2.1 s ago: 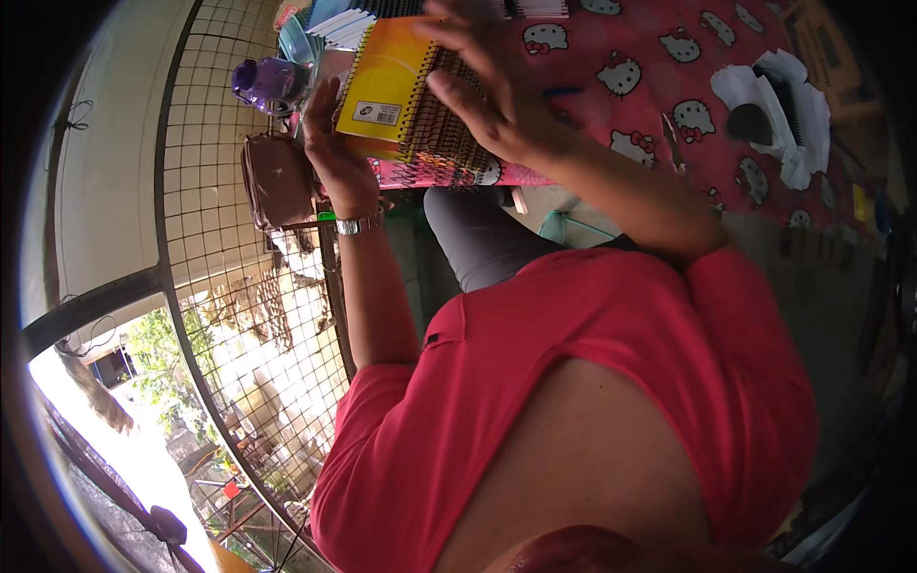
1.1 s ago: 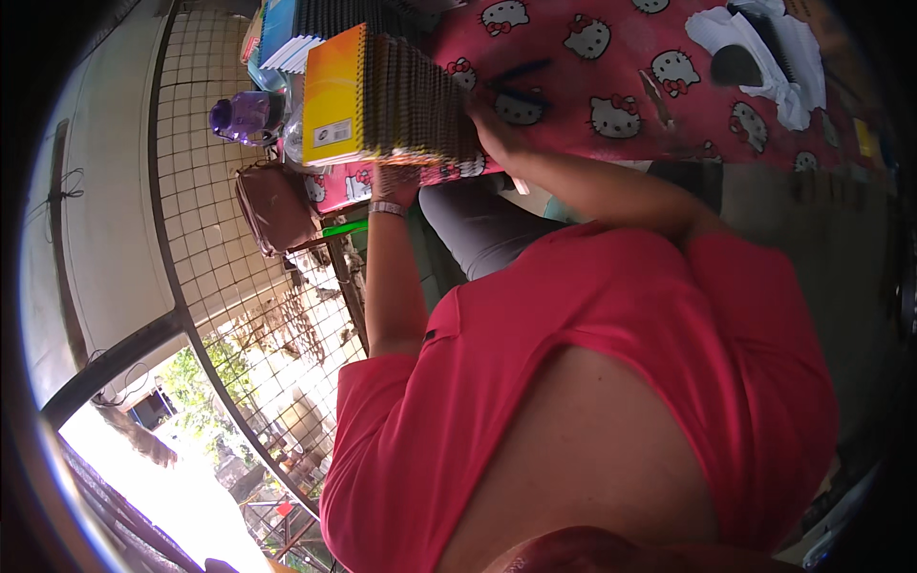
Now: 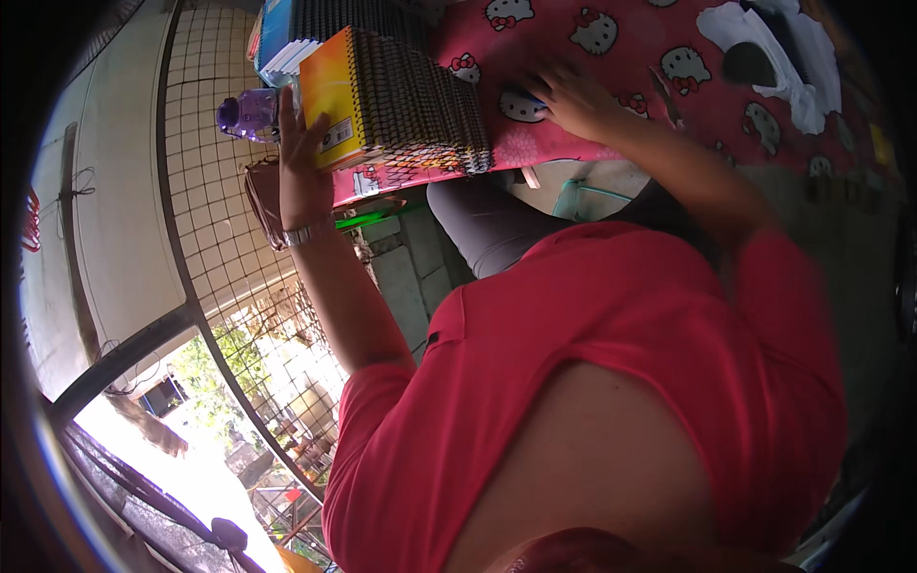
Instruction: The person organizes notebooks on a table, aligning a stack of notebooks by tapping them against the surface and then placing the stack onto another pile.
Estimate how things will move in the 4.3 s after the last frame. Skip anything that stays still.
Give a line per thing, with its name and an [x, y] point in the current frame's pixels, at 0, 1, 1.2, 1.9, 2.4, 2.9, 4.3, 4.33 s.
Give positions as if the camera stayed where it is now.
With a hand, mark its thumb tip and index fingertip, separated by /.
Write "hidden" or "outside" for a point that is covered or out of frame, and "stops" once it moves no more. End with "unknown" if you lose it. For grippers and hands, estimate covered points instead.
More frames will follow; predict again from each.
blue-handled pliers: [527, 95] [397, 107] [400, 106] [419, 105] [442, 101] [448, 103] [456, 101] [456, 104]
left hand: [323, 121]/[304, 88] [383, 153]/[373, 161] [380, 165]/[378, 165] [405, 177]/[399, 169] [427, 181]/[424, 168] [417, 166]/[419, 160] [430, 166]/[431, 153] [432, 166]/[433, 153]
right hand: [536, 106]/[521, 72] [418, 79]/[412, 73] [432, 76]/[436, 73] [453, 74]/[440, 67] [465, 78]/[455, 70] [462, 83]/[453, 77] [456, 80]/[455, 73] [450, 83]/[453, 76]

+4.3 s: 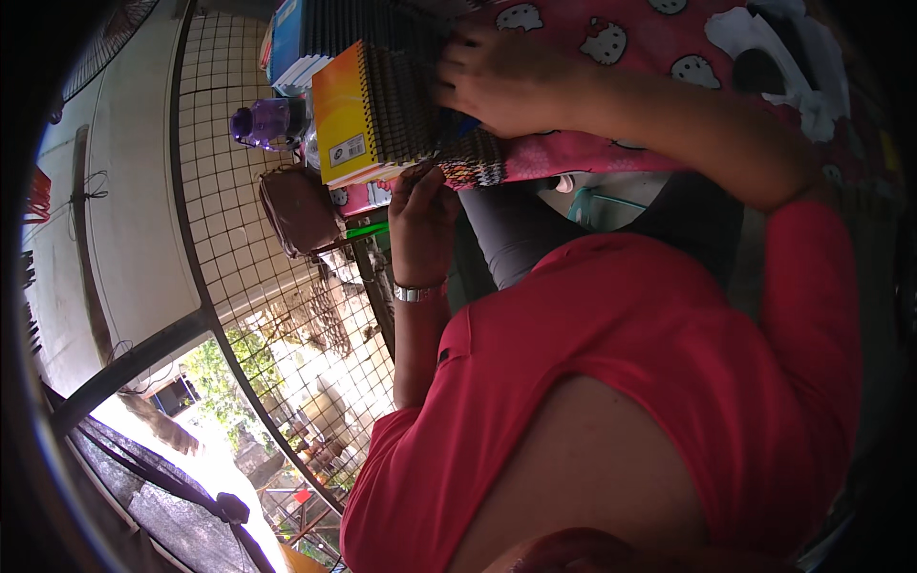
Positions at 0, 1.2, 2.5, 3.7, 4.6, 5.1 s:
blue-handled pliers: [458, 126] [464, 136] [479, 131] [487, 143] [496, 143] [501, 140]
bunch of black spiral wire offcuts: hidden hidden [437, 177] [449, 181] [452, 187] [458, 189]
left hand: [440, 183]/[441, 170] [449, 174]/[445, 166] [464, 189]/[463, 174] [478, 190]/[477, 169] [477, 172]/[471, 174] [473, 175]/[466, 177]
right hand: [455, 101]/[458, 93] [492, 115]/[486, 107] [499, 116]/[487, 101] [499, 119]/[492, 110] [507, 120]/[500, 111] [516, 121]/[505, 111]

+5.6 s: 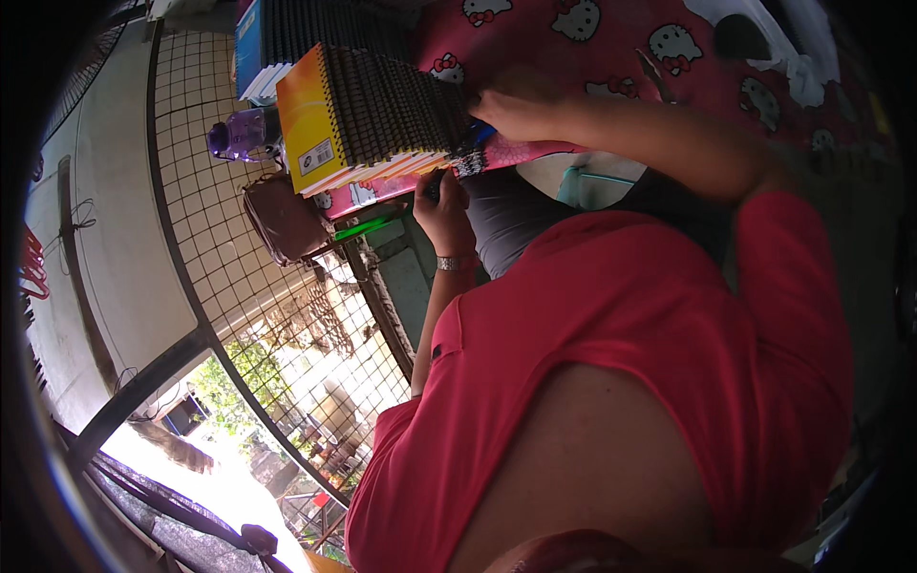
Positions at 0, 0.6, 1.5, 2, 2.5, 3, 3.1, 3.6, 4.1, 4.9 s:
blue-handled pliers: [477, 133] [484, 128] [488, 128] [489, 130] [490, 134] [491, 133] [488, 140] [490, 143] [496, 143] [507, 140]
bunch of black spiral wire offcuts: [434, 186] [440, 180] [443, 181] [446, 181] [451, 176] [456, 173] [461, 170] [465, 169] [468, 168] [474, 161]
left hand: [451, 173]/[451, 173] [470, 175]/[467, 170] [473, 175]/[466, 175] [470, 170]/[465, 172] [475, 168]/[465, 168] [478, 166]/[471, 163] [483, 165]/[474, 161] [486, 162]/[473, 158] [486, 160]/[473, 156] [494, 155]/[485, 149]
right hand: [493, 116]/[494, 114] [494, 109]/[482, 100] [503, 113]/[497, 108] [500, 114]/[492, 109] [504, 115]/[492, 107] [500, 111]/[495, 105] [496, 116]/[495, 111] [497, 121]/[501, 117] [506, 125]/[496, 112] [520, 127]/[521, 122]

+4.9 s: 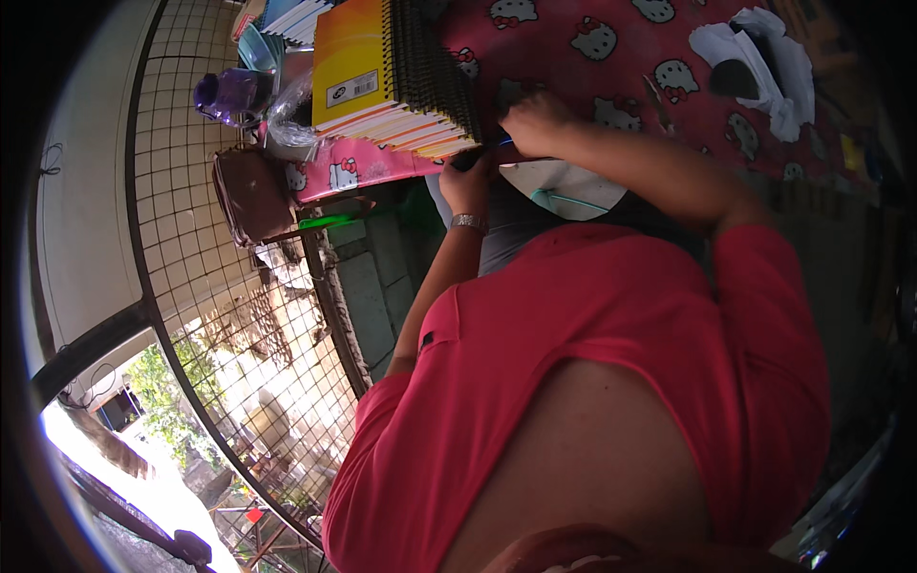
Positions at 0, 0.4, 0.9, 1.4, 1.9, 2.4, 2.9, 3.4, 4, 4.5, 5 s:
blue-handled pliers: [503, 142] [563, 109] [554, 110] [466, 105] [461, 108] [465, 108] [460, 116] [472, 106] [472, 101] [476, 100] [481, 103]
bunch of black spiral wire offcuts: [466, 159] [397, 174] hidden hidden hidden hidden hidden hidden hidden hidden hidden
left hand: [487, 154]/[477, 149] [413, 161]/[410, 159] [292, 101]/[278, 102] [416, 51]/[383, 21] [399, 66]/[394, 30] [409, 91]/[400, 42] [400, 90]/[402, 46] [393, 90]/[399, 46] stops
right hand: [519, 131]/[519, 127] [568, 114]/[565, 89] [561, 116]/[562, 92] [462, 129]/[439, 72] [456, 129]/[442, 99] [463, 133]/[447, 86] [464, 145]/[457, 126] [465, 130]/[459, 109] [470, 115]/[458, 86] [474, 113]/[460, 85] [483, 126]/[469, 104]

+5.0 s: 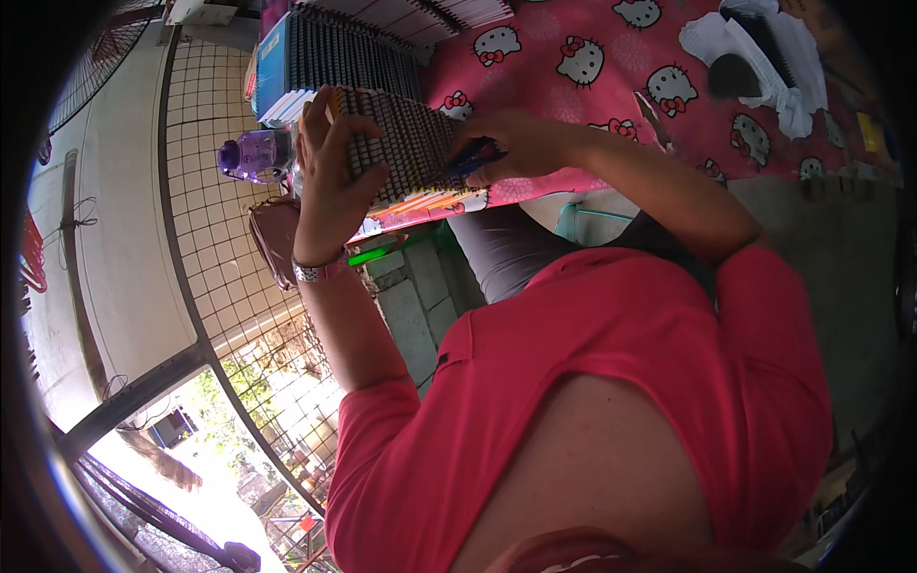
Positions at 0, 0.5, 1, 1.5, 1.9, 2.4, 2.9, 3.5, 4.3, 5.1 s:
blue-handled pliers: [470, 159] [473, 160] [468, 174] [577, 118] [590, 118] [515, 139] [481, 169] [482, 168] [482, 164] [495, 159]
left hand: [380, 169]/[373, 131] [377, 171]/[370, 134] [371, 175]/[365, 141] [379, 140]/[352, 109] [309, 166]/[306, 155] [377, 201]/[340, 180] [386, 202]/[337, 183] unknown
right hand: [473, 183]/[460, 160] [476, 188]/[462, 165] [459, 178]/[477, 180] [576, 136]/[572, 102] [597, 135]/[596, 96] [530, 163]/[515, 119] [495, 183]/[466, 151] [494, 185]/[466, 156] [484, 176]/[472, 158] [496, 184]/[483, 168]

